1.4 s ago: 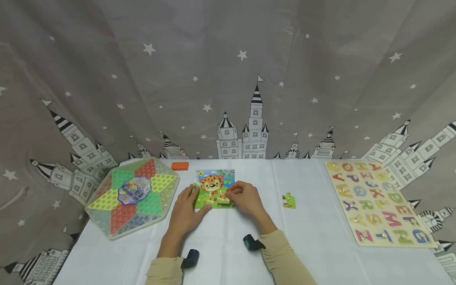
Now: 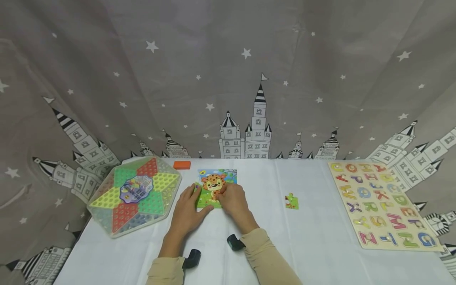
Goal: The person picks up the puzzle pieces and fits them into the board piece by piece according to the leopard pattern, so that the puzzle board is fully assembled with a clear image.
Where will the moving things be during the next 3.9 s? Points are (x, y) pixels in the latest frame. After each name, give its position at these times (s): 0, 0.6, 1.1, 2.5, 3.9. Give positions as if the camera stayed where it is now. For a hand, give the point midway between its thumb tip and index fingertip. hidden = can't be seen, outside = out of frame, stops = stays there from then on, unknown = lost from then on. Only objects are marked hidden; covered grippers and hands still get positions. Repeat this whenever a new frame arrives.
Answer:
right hand: (210, 195) (226, 188) (266, 184) (280, 198) unknown

